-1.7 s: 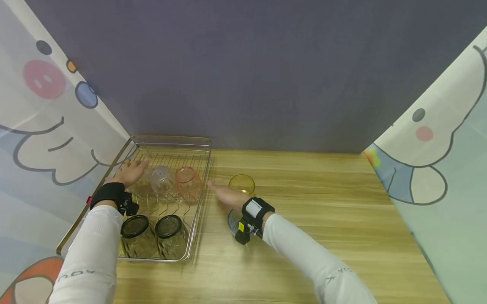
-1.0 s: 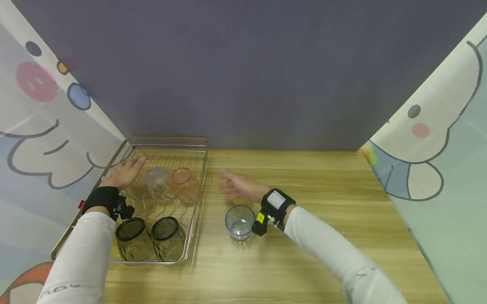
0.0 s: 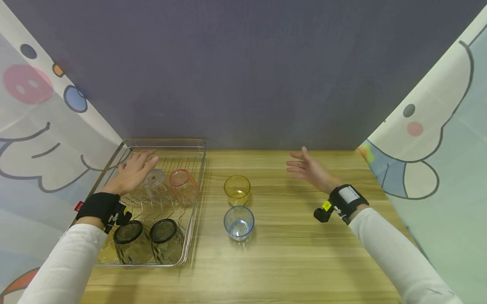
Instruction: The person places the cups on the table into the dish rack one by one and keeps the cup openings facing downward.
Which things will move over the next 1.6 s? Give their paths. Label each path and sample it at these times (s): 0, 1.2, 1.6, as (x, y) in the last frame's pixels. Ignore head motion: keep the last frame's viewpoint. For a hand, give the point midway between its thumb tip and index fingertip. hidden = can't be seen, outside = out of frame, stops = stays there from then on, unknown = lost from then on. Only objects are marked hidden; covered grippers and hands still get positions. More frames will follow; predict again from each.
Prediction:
left hand: (151, 155) (165, 155) (181, 154)
right hand: (298, 151) (306, 151) (262, 159)

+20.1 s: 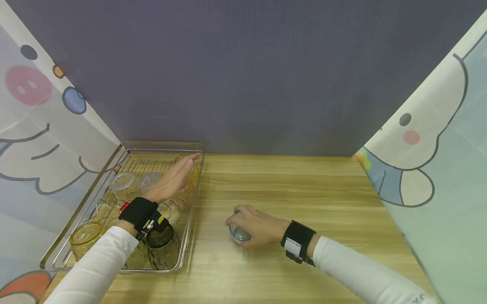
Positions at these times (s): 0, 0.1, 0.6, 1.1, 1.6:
blue-tinted clear cup: (240, 230) (244, 230) (258, 225) (259, 222) (254, 198)
left hand: (192, 158) (191, 158) (187, 158) (185, 152) (187, 142)
right hand: (231, 240) (235, 239) (253, 235) (253, 227) (250, 197)

